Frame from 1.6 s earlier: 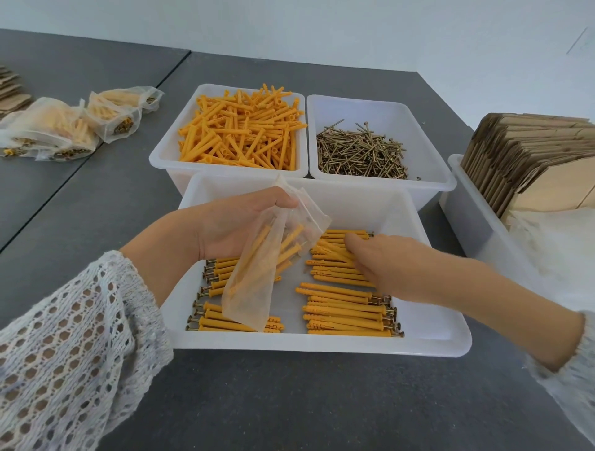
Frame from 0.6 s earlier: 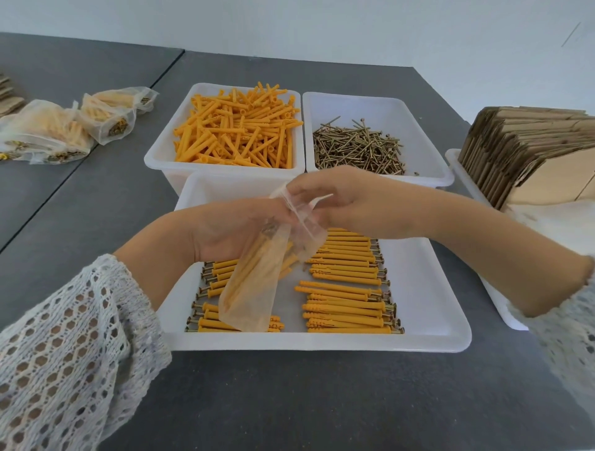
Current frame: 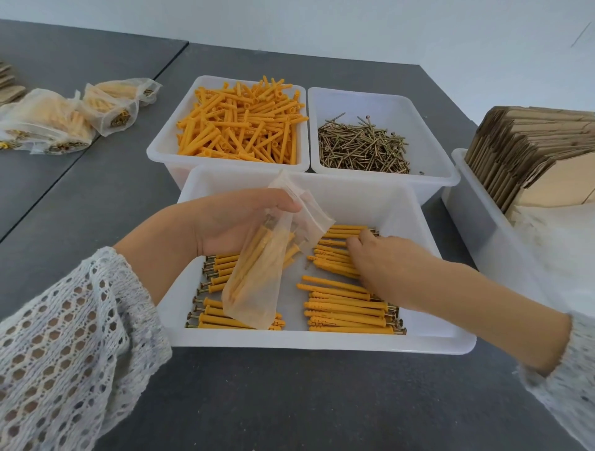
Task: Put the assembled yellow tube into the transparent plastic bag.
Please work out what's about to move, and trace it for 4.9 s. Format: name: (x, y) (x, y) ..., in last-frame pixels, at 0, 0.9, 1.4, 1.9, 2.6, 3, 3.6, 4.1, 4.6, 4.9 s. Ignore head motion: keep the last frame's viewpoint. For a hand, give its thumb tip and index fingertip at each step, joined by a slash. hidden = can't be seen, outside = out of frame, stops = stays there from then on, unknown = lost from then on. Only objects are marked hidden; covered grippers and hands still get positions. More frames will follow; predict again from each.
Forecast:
transparent zip bag: (271, 253) (270, 252) (272, 254) (273, 253) (273, 252) (273, 253) (271, 256) (274, 245) (294, 242) (340, 203)
bunch of yellow tubes with screws: (342, 249) (329, 199) (316, 193) hidden hidden hidden hidden hidden hidden hidden
bunch of yellow tubes with screws: hidden (350, 263) (350, 263) (350, 263) (344, 264) (365, 188) (287, 224) hidden hidden hidden
left hand: (297, 209)/(319, 207) (301, 209)/(321, 212) (303, 215)/(320, 214) (302, 214)/(312, 213) (298, 211)/(320, 204) (301, 208)/(308, 203) (313, 228)/(336, 224) (297, 196)/(318, 193) (320, 159)/(356, 194) (363, 178)/(371, 176)
right hand: (354, 268)/(349, 246) (362, 186)/(346, 188) (331, 179)/(317, 182) (351, 187)/(327, 179) (363, 275)/(368, 277) (401, 183)/(392, 191) (310, 211)/(301, 221) (337, 203)/(311, 198) (310, 204)/(328, 216) (353, 148)/(377, 175)

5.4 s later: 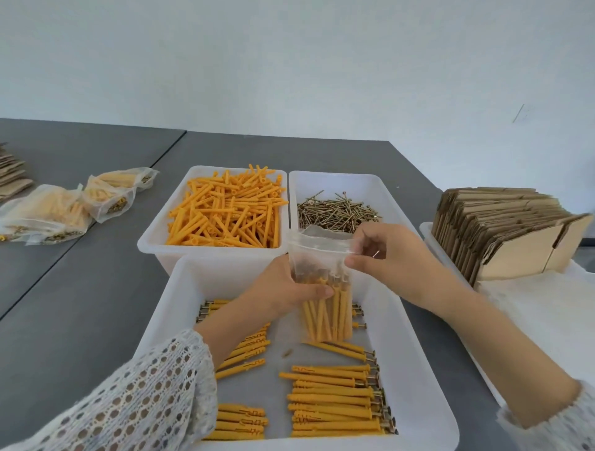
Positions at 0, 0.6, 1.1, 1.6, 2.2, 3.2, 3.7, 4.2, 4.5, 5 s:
left hand: (328, 291)/(328, 271) (306, 242)/(313, 251) (303, 235)/(306, 243) (302, 237)/(303, 244) (309, 242)/(312, 245) (318, 245)/(321, 245) (319, 251)/(319, 254) (322, 254)/(323, 257) (329, 264)/(329, 266) (324, 257)/(323, 260)
right hand: (343, 259)/(355, 257) (360, 251)/(362, 258) (372, 251)/(366, 259) (371, 254)/(368, 258) (374, 252)/(367, 255) (356, 256)/(355, 260) (344, 264)/(348, 269) (335, 266)/(337, 270) (336, 270)/(340, 279) (346, 260)/(348, 270)

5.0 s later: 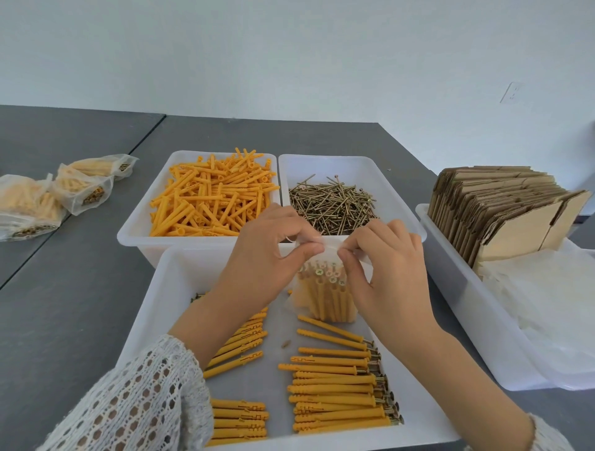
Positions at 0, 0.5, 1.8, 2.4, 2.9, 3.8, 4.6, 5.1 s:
transparent zip bag: (325, 283) (326, 284) (309, 265) (317, 206) (314, 213) stops
left hand: (322, 243)/(321, 247) (323, 246)/(312, 256) (283, 201)/(305, 201) (262, 210)/(274, 195) (271, 219)/(284, 208) (273, 227)/(289, 220) (276, 227)/(294, 222) (278, 227)/(297, 221)
right hand: (346, 245)/(348, 257) (342, 248)/(346, 256) (289, 276)/(336, 215) (313, 194)/(328, 175) (374, 206)/(359, 191) (524, 232)/(521, 225) (507, 287)/(533, 275) (559, 262)/(565, 281)

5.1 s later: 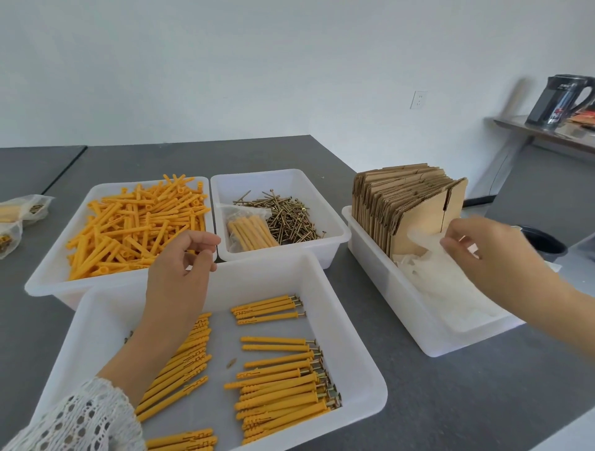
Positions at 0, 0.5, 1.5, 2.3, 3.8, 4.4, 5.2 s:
transparent zip bag: (451, 265) (292, 227) (223, 325) (218, 335) (207, 344) (205, 338) (204, 330)
bunch of yellow tubes with screws: (267, 308) (267, 308) hidden hidden (268, 318) (263, 313) (206, 320)
left hand: (205, 249)/(221, 240) (218, 205)/(232, 161) (224, 263)/(214, 282) (223, 282)/(226, 286) (230, 347)/(219, 295) (229, 340)/(222, 291) (232, 293)/(242, 283)
right hand: (443, 241)/(448, 256) (332, 169)/(339, 205) (252, 274)/(249, 273) (238, 303)/(239, 302) (286, 308)/(276, 302) (290, 308)/(278, 305) (235, 279)/(219, 297)

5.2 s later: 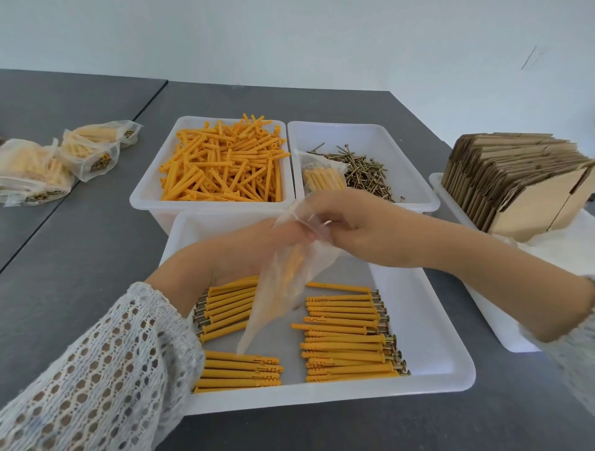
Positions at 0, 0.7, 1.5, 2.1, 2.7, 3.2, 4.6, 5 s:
bunch of yellow tubes with screws: (342, 292) (335, 295) (336, 291) (369, 210) (281, 281) hidden hidden hidden
left hand: (318, 239)/(327, 231) (308, 235)/(320, 243) (307, 236)/(317, 241) (308, 231)/(320, 246) (315, 237)/(325, 237) (303, 227)/(309, 235) (314, 232)/(327, 245) (315, 235)/(328, 246)
right hand: (323, 226)/(306, 240) (346, 304)/(344, 288) (345, 303)/(358, 303) (415, 198)/(399, 215) (371, 198)/(324, 201) (347, 301)/(352, 294) (363, 252)/(356, 262) (347, 319)/(348, 310)

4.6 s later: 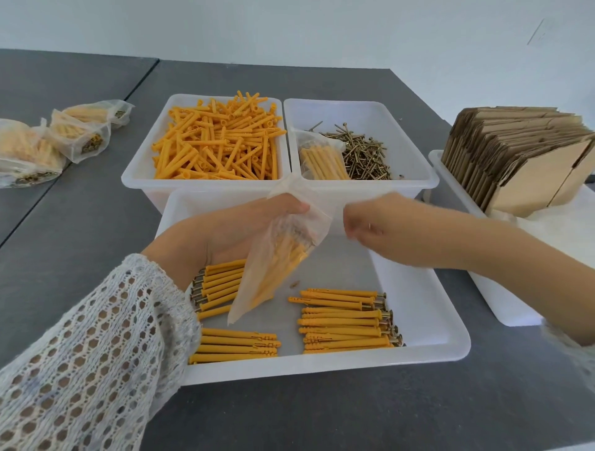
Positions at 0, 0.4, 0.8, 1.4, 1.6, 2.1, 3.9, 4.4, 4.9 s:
bunch of yellow tubes with screws: (342, 295) (333, 293) (329, 286) (318, 218) (293, 247) hidden hidden hidden hidden
bunch of yellow tubes with screws: hidden hidden hidden (338, 299) (338, 299) (338, 299) (316, 204) (279, 251) hidden
left hand: (310, 206)/(323, 220) (311, 209)/(325, 222) (313, 208)/(325, 218) (320, 221)/(333, 217) (304, 224)/(315, 228) (314, 208)/(329, 219) (317, 217)/(331, 209) (313, 220)/(331, 210) (308, 207)/(322, 209)
right hand: (360, 228)/(354, 239) (345, 296)/(345, 287) (355, 286)/(349, 285) (371, 196)/(349, 200) (318, 209)/(301, 214) (351, 291)/(353, 289) (364, 179)/(348, 192) (326, 197)/(294, 200) (337, 301)/(336, 296)

